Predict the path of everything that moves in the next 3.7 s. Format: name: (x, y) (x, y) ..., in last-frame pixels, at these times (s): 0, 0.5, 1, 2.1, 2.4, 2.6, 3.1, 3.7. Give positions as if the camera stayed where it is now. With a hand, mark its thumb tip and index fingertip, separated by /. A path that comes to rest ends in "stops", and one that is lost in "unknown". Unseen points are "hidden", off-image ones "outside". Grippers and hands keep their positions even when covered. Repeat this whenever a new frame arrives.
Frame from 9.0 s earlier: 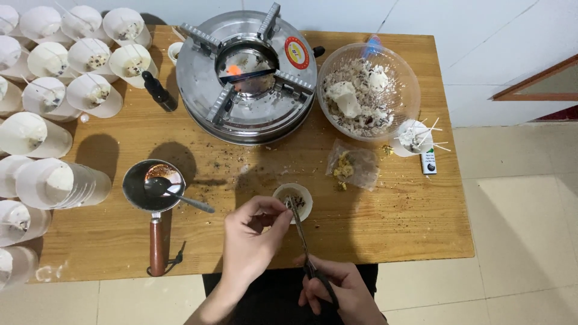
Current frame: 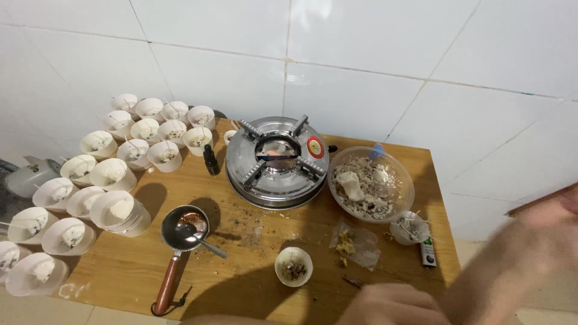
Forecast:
white cup with wick and dried petals: (294, 266) (294, 266) (294, 266) (290, 272) (290, 270) (292, 270) (292, 271) (271, 268)
left hand: outside outside/(289, 301) (309, 293)/(279, 239) (308, 285)/(276, 237) (303, 284)/(278, 236) (303, 287)/(278, 235) (304, 290)/(282, 232) (284, 293)/(257, 244)
right hand: outside/(560, 158) (562, 205)/(466, 116) (505, 157)/(438, 111) (299, 262)/(309, 275) (298, 253)/(309, 267) (298, 258)/(315, 262) (299, 258)/(313, 262) (327, 201)/(325, 177)

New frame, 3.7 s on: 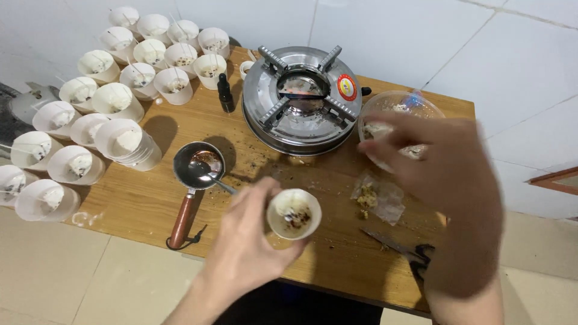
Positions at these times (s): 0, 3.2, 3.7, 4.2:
left hand: (305, 239)/(279, 188) outside outside outside

